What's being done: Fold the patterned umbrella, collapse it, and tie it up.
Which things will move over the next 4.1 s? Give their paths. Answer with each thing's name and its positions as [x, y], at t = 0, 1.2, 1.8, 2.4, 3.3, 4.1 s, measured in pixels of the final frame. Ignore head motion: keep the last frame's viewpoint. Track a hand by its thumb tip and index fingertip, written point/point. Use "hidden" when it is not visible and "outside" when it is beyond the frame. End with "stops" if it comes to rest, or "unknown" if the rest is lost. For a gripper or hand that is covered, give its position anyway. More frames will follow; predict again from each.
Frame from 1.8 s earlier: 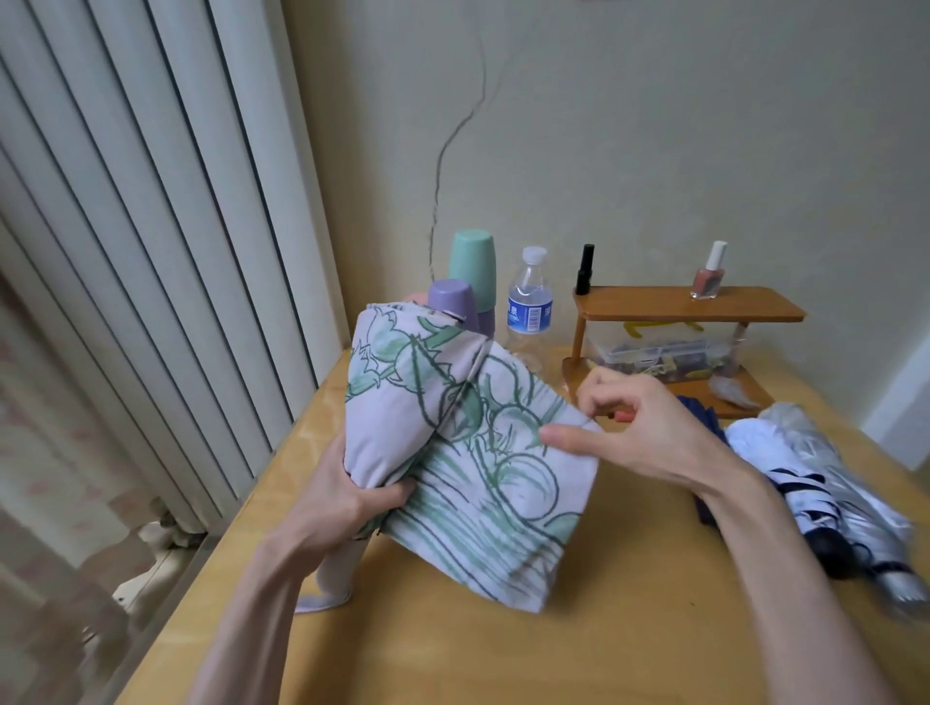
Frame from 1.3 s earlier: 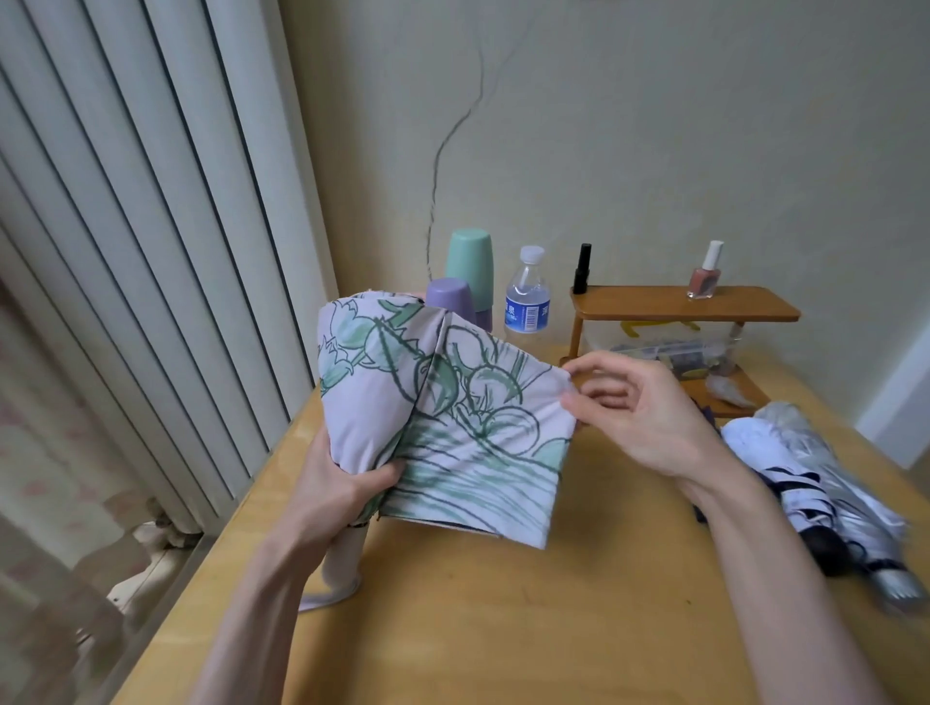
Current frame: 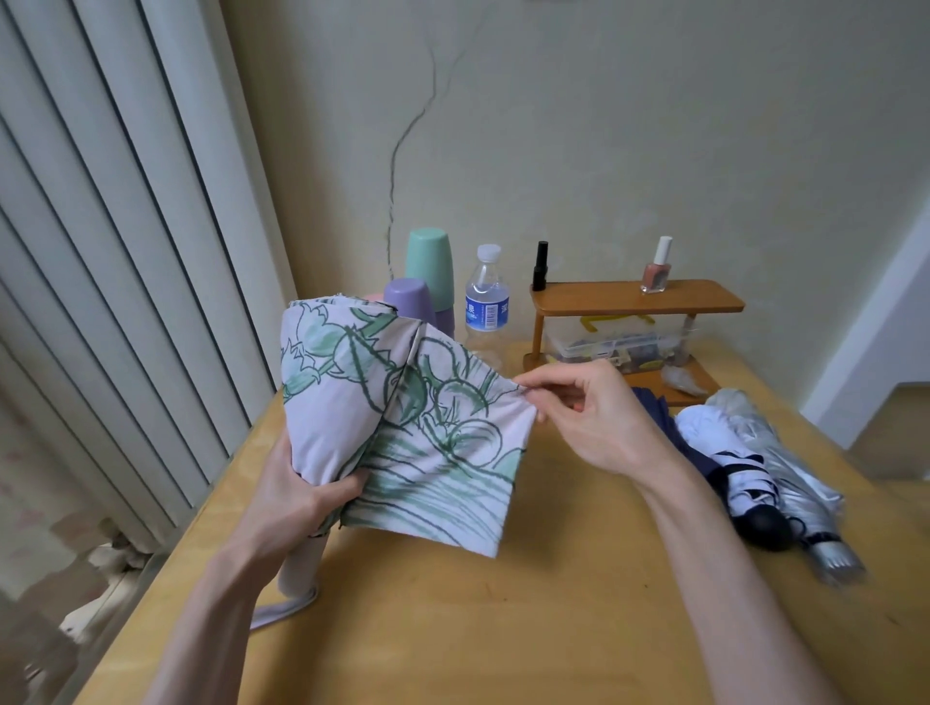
white umbrella with green floral pattern: [371, 429] [398, 422] [393, 391] [430, 383] [419, 402] [372, 408]
left hand: [364, 482]/[340, 412] [430, 527]/[436, 503] [417, 470]/[433, 462] [402, 418]/[403, 390] [467, 446]/[406, 367] [381, 403]/[390, 390]
right hand: [528, 392]/[511, 384] [367, 281]/[346, 270] [372, 311]/[404, 253] [425, 298]/[445, 273] [374, 298]/[403, 305] [423, 452]/[425, 404]

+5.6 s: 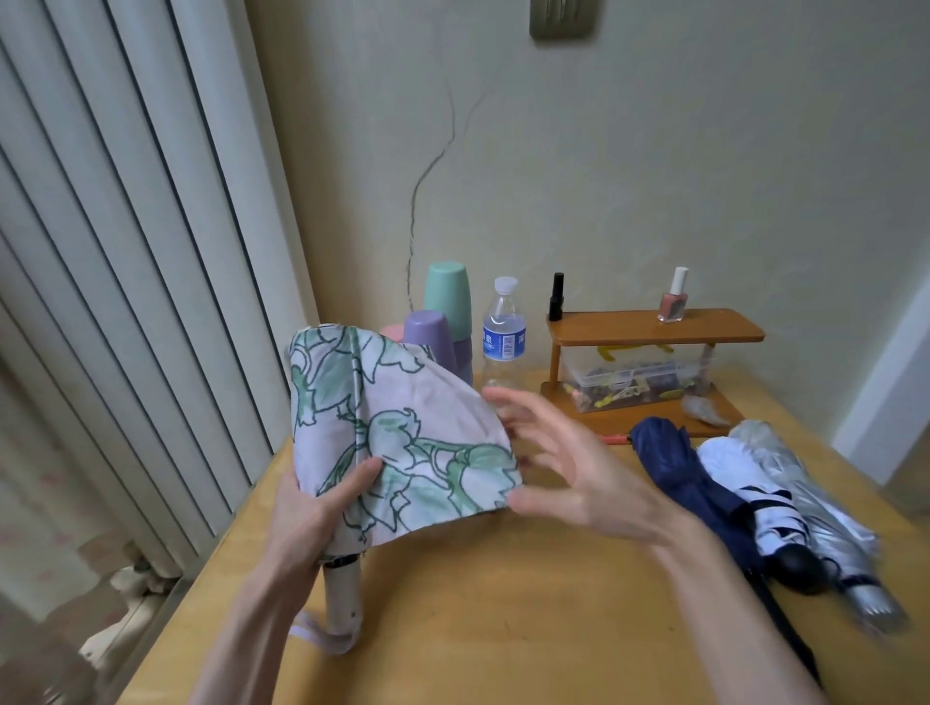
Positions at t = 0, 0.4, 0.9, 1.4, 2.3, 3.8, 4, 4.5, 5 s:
white umbrella with green floral pattern: [371, 448] [434, 467] [444, 474] [415, 472] [408, 467] [402, 457] [396, 455] [380, 450] [386, 450]
left hand: [389, 467]/[360, 437] [443, 505]/[412, 452] [446, 514]/[423, 458] [423, 497]/[390, 446] [415, 488]/[387, 440] [413, 506]/[379, 445] [394, 501]/[370, 444] [383, 492]/[362, 436] [392, 497]/[368, 440]
right hand: [494, 497]/[476, 405] [465, 433]/[471, 397] [466, 446]/[474, 432] [493, 445]/[489, 455] [523, 446]/[535, 439] [529, 389]/[526, 394] [526, 405]/[528, 387] [540, 366]/[529, 393] [531, 374]/[516, 389]

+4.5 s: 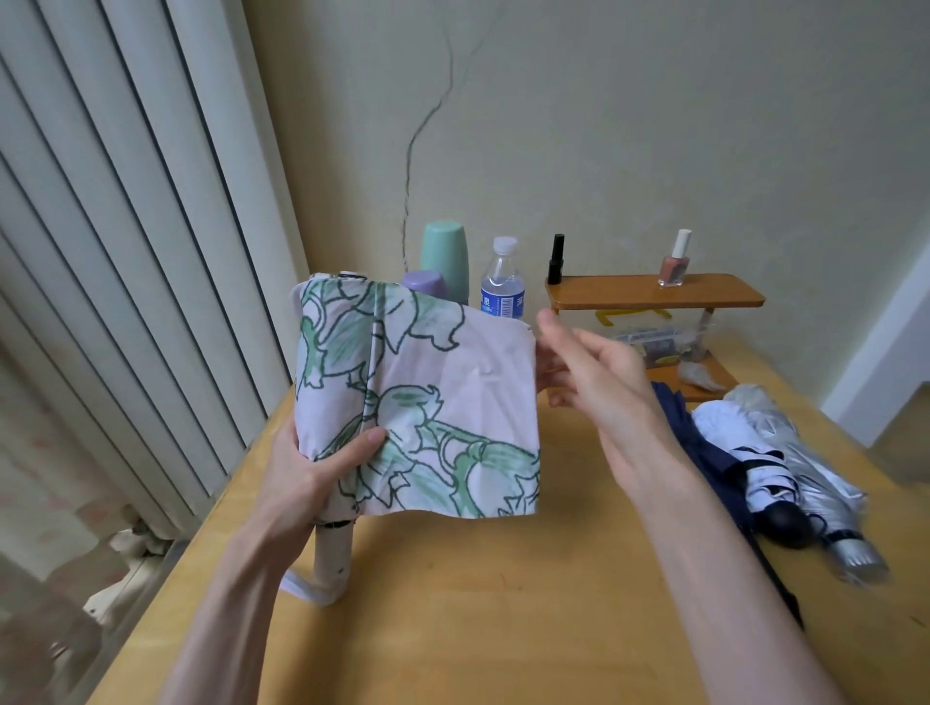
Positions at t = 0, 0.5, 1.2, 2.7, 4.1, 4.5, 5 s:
white umbrella with green floral pattern: [378, 407] [384, 408] [401, 429] [435, 422] [464, 377] [440, 384] [440, 388]
left hand: [381, 448]/[358, 396] [390, 453]/[365, 399] [402, 471]/[374, 403] [481, 472]/[477, 443] [502, 436]/[412, 338] [460, 453]/[391, 350] [444, 462]/[400, 360]
right hand: [541, 323]/[529, 351] [531, 332]/[516, 347] [518, 389]/[511, 395] [351, 322]/[336, 324] [439, 295]/[462, 293] [412, 303]/[421, 249] [431, 272]/[445, 296]

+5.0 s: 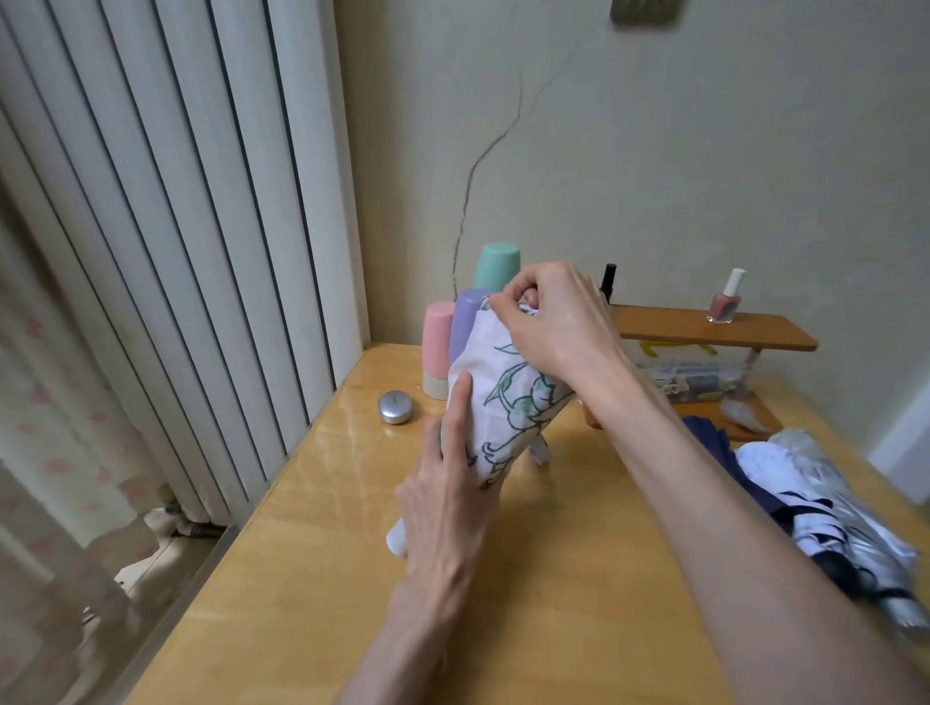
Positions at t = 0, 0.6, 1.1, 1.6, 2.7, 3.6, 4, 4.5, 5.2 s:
white umbrella with green floral pattern: [497, 404] [497, 398] [477, 410] [457, 423] [467, 428] [474, 451] [461, 435] [449, 412] [446, 414]
left hand: [490, 475]/[464, 375] [491, 473]/[455, 370] [481, 450]/[463, 413] [465, 464]/[446, 418] [457, 471]/[441, 417] [464, 503]/[444, 425] [450, 480]/[433, 422] [454, 446]/[432, 407] [453, 450]/[423, 408]
right hand: [499, 294]/[511, 318] [512, 283]/[513, 303] [544, 324]/[539, 330] [541, 359]/[520, 362] [558, 391]/[552, 407] [586, 432]/[590, 426] [593, 397]/[590, 375] [576, 367]/[568, 403] [566, 371]/[562, 370]

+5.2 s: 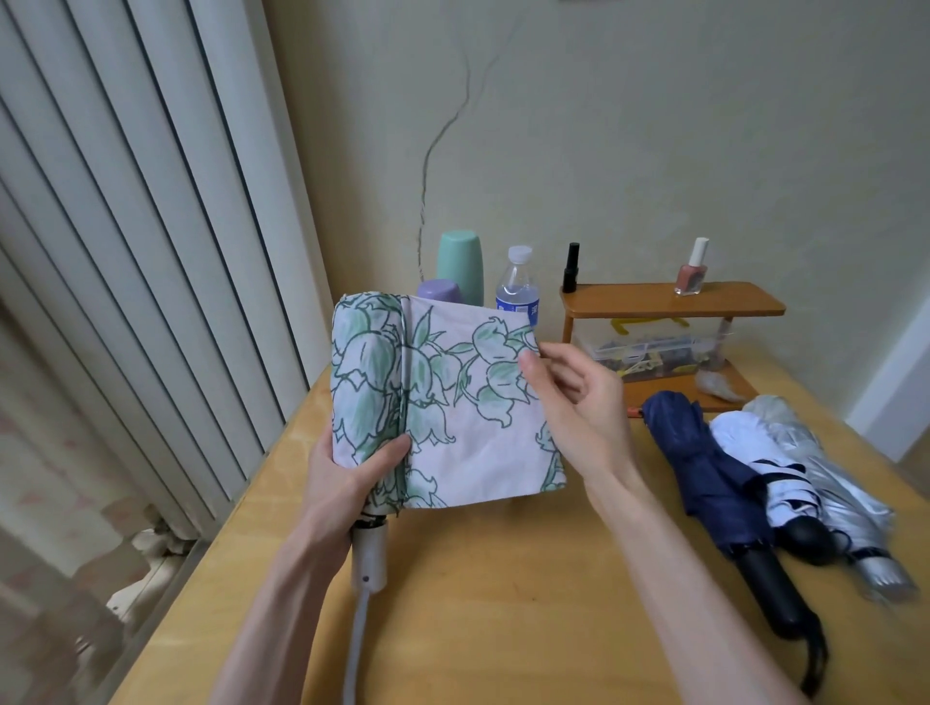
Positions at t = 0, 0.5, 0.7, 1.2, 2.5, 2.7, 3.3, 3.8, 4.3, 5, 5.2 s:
white umbrella with green floral pattern: [404, 411] [430, 419] [444, 438] [441, 418] [480, 411] [436, 409] [378, 402] [372, 406] [388, 398] [448, 369] [448, 410]
left hand: [415, 448]/[385, 407] [457, 470]/[409, 384] [455, 503]/[471, 466] [456, 494]/[460, 458] [473, 465]/[436, 354] [437, 444]/[411, 386] [386, 429]/[359, 394] [386, 429]/[367, 402] [405, 411]/[373, 385] [451, 374]/[412, 356] [447, 389]/[431, 373]
right hand: [523, 357]/[520, 356] [474, 333]/[481, 343] [413, 315]/[424, 329] [453, 324]/[464, 295] [446, 295]/[468, 311] [473, 267]/[472, 297] [519, 332]/[521, 332] [471, 390]/[467, 383] [510, 386]/[519, 372] [486, 502]/[484, 418] [493, 530]/[487, 449]

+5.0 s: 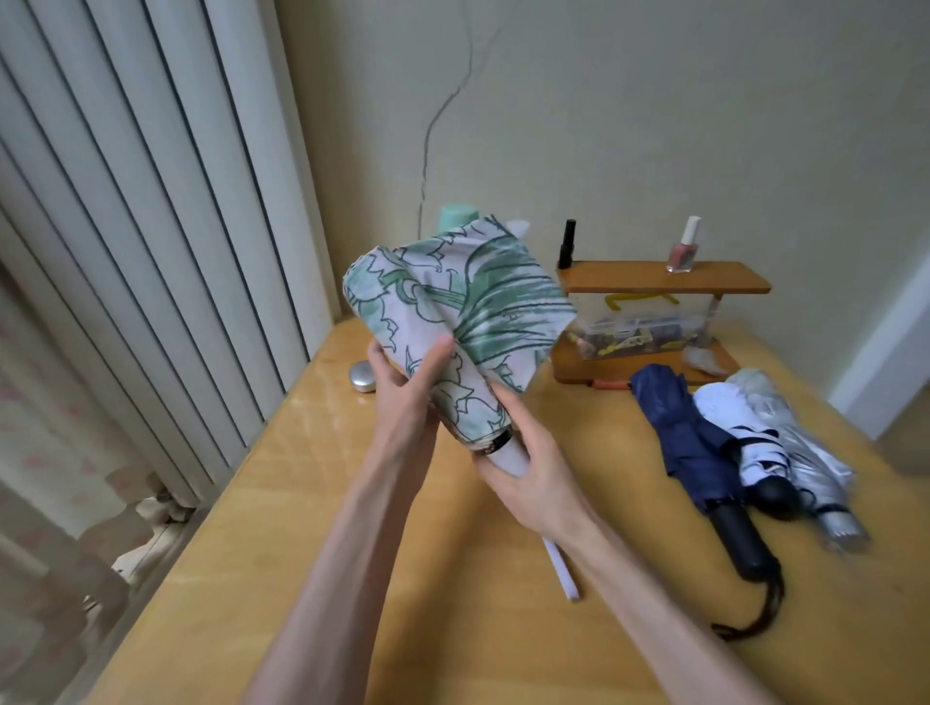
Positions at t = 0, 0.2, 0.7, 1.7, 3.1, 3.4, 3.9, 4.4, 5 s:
white umbrella with green floral pattern: [448, 334] [447, 373] [430, 378] [435, 393] [434, 385] [434, 395] [439, 373] [435, 372] [437, 380]
left hand: [451, 338]/[414, 322] [447, 352]/[431, 340] [423, 341]/[419, 335] [435, 349]/[440, 347] [452, 359]/[470, 366] [447, 362]/[459, 367] [481, 371]/[461, 356] [480, 364]/[467, 351] [467, 361]/[457, 349]
right hand: [481, 459]/[481, 381] [487, 483]/[483, 409] [485, 468]/[471, 426] [503, 446]/[483, 433] [490, 444]/[486, 418] [489, 440]/[478, 446] [483, 449]/[495, 403] [484, 447]/[498, 393] [502, 388]/[479, 400]

